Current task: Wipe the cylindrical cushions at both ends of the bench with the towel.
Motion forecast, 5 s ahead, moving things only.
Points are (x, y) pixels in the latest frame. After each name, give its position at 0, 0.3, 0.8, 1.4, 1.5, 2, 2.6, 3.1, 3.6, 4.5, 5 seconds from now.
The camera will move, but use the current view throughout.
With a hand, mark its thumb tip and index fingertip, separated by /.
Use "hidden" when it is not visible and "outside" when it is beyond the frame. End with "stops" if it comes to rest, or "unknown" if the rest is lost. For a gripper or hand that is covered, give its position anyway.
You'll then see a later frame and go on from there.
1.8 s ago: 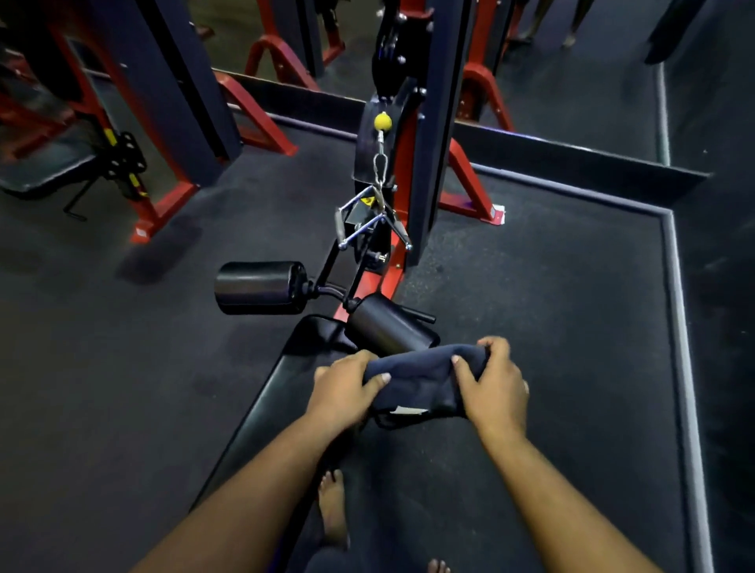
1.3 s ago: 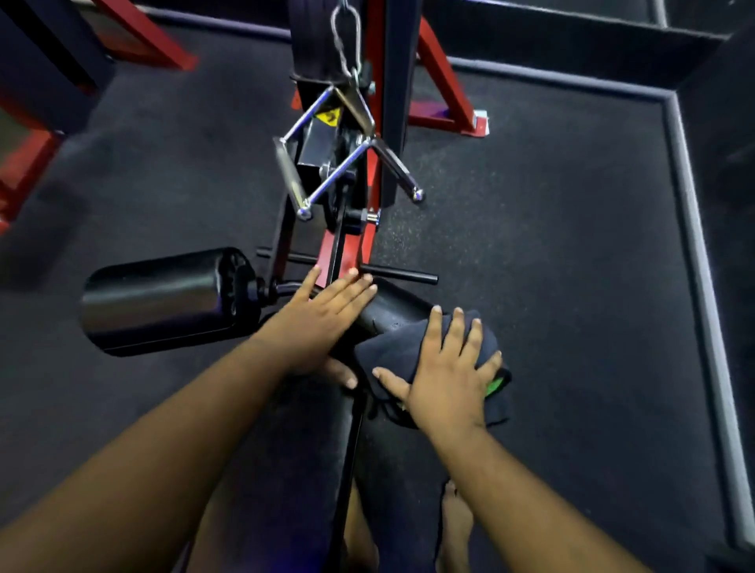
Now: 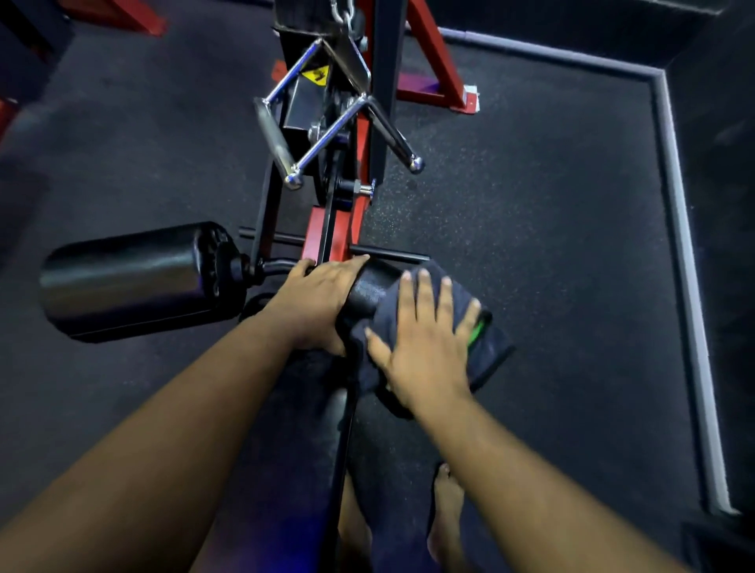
gray and green towel: (432, 337) (402, 319) (397, 314) (408, 313) (417, 327) (450, 342) (446, 337) (450, 336) (450, 345) (172, 271) (148, 269)
left hand: (346, 350)/(363, 255) (344, 346)/(361, 264) (353, 348)/(360, 270) (354, 346)/(346, 243) (349, 354)/(348, 247) (344, 353)/(350, 258) (345, 352)/(349, 259) (354, 347)/(355, 251) (350, 362)/(355, 259) (128, 328)/(46, 237) (120, 328)/(25, 230)
right hand: (366, 332)/(410, 278) (338, 271)/(374, 237) (339, 266)/(365, 238) (349, 301)/(377, 254) (355, 350)/(379, 284) (400, 342)/(424, 290) (401, 315)/(435, 281) (386, 346)/(420, 289) (387, 374)/(420, 296) (105, 320)/(123, 227) (84, 314)/(92, 234)

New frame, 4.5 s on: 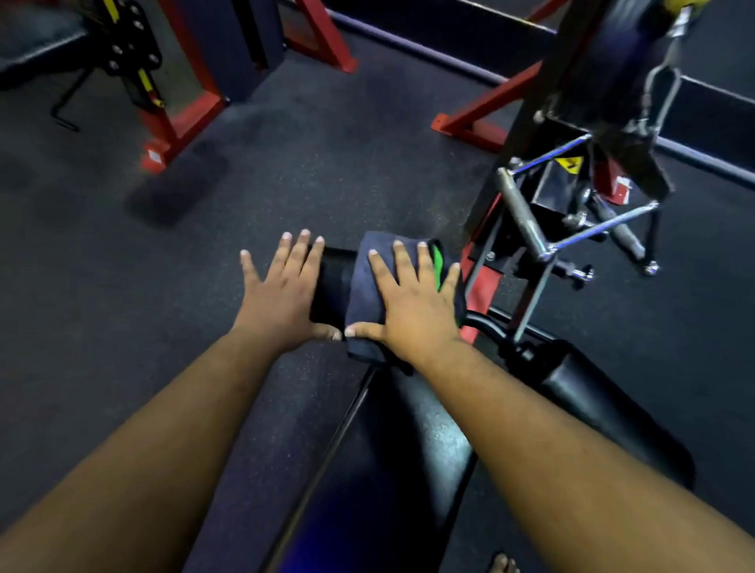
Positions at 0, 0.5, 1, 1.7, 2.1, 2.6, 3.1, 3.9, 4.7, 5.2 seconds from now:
gray and green towel: (403, 300) (377, 289) (359, 282) (364, 293) (341, 281) (364, 286) (377, 287) (349, 283) (369, 297) (378, 297)
left hand: (343, 334)/(313, 240) (334, 331)/(294, 227) (322, 329)/(302, 238) (303, 336)/(302, 251) (303, 335)/(306, 279) (320, 343)/(304, 236) (324, 339)/(313, 244) (326, 319)/(285, 232) (319, 331)/(300, 245) (318, 332)/(301, 246)
right hand: (342, 325)/(374, 250) (320, 312)/(337, 245) (291, 294)/(315, 239) (332, 343)/(322, 274) (280, 271)/(299, 239) (313, 245)/(328, 246) (334, 254)/(348, 253) (299, 264)/(305, 249) (327, 310)/(334, 272) (330, 311)/(349, 272)

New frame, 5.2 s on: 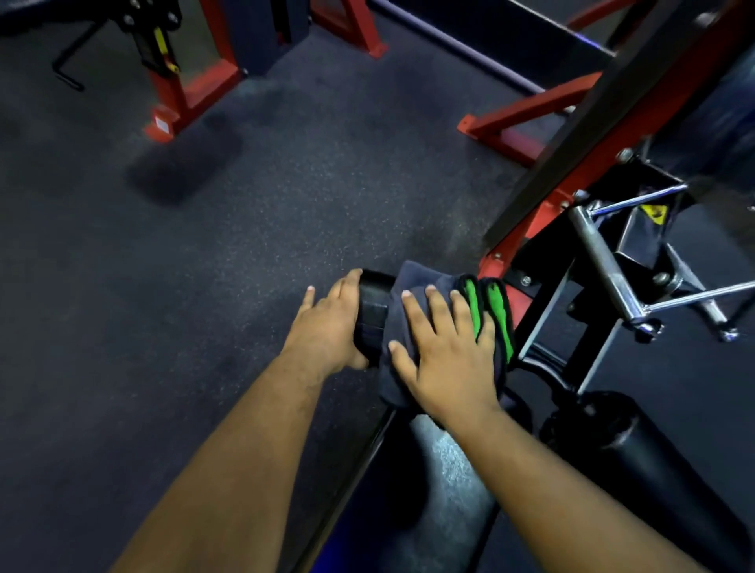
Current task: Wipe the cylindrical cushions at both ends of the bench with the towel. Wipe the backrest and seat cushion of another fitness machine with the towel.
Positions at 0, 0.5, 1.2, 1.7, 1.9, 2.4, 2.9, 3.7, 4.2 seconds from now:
gray and green towel: (446, 338) (435, 333) outside hidden hidden hidden hidden hidden hidden
left hand: (371, 364)/(358, 268) (370, 365)/(357, 267) outside/(548, 560) unknown
right hand: (394, 348)/(412, 304) (391, 327)/(388, 290) (554, 544)/(541, 445) unknown

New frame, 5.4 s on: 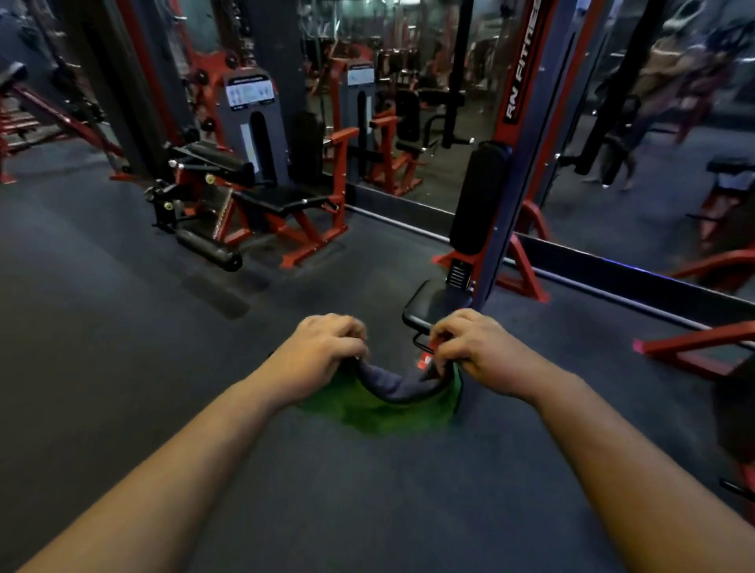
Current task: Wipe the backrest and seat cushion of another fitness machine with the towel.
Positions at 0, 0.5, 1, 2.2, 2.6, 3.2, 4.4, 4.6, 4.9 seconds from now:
gray and green towel: (383, 396) (379, 294) (368, 222) (420, 184) (432, 181) (481, 149) (488, 161) (492, 165) (486, 179)
left hand: (339, 351)/(363, 361) (379, 255)/(398, 246) (372, 202)/(369, 196) (421, 162)/(425, 173) (423, 174)/(441, 160) (476, 136)/(482, 142) (497, 142)/(518, 147) (496, 144)/(518, 146) (491, 145)/(512, 148)
right hand: (451, 356)/(439, 368) (393, 249)/(405, 240) (394, 220)/(396, 219) (436, 176)/(438, 180) (438, 184)/(457, 179) (483, 136)/(505, 142) (490, 153)/(504, 160) (495, 158)/(511, 163) (489, 171)/(505, 181)

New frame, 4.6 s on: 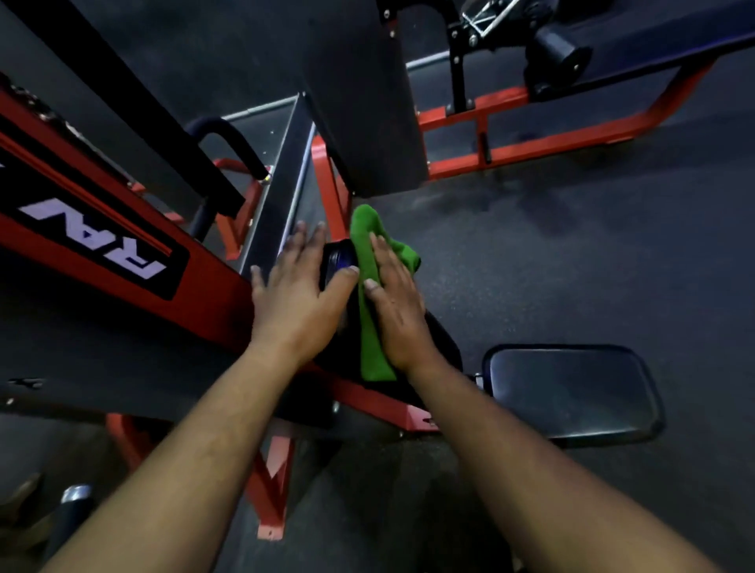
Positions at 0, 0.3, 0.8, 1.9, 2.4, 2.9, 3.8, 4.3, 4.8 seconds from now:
gray and green towel: (380, 293) (406, 314) (418, 333) (406, 309) (457, 366) (418, 384) (387, 306) (395, 345) (427, 360)
left hand: (349, 267)/(325, 219) (357, 279)/(351, 226) (378, 291)/(380, 221) (373, 292)/(395, 253) (375, 285)/(395, 249) (372, 281)/(393, 238) (366, 279)/(384, 216) (370, 275)/(384, 215) (373, 281)/(391, 227)
right hand: (370, 280)/(375, 239) (399, 298)/(403, 264) (410, 317)/(414, 288) (400, 279)/(389, 259) (450, 355)/(440, 353) (426, 375)/(437, 345) (379, 278)/(387, 255) (386, 323)/(390, 284) (418, 344)/(427, 315)

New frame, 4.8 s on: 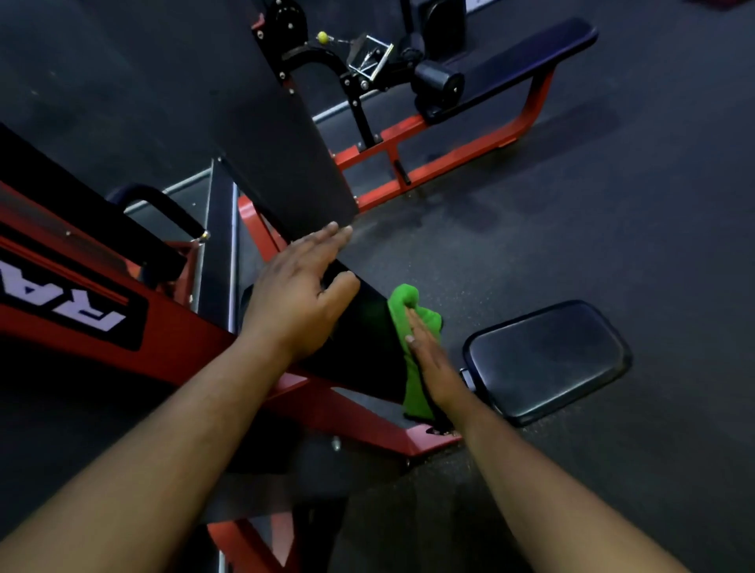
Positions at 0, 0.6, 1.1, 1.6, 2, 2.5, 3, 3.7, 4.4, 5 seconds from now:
gray and green towel: (416, 351) (450, 373) (404, 331) (429, 390) (527, 401) (598, 412) (574, 338) (506, 353) (554, 322) (603, 337)
left hand: (349, 270)/(349, 222) (347, 270)/(352, 225) (346, 270)/(354, 228) (347, 272)/(351, 245) (542, 378)/(471, 346) (581, 400)/(570, 378) (560, 365)/(529, 362) (524, 395)/(493, 389) (533, 393)/(499, 383) (548, 377)/(518, 359)
right hand: (403, 337)/(402, 309) (441, 351)/(432, 354) (390, 317)/(390, 294) (426, 359)/(418, 366) (529, 369)/(515, 355) (597, 371)/(623, 349) (564, 336)/(561, 296) (502, 368)/(482, 354) (540, 334)/(524, 316) (593, 352)/(580, 328)

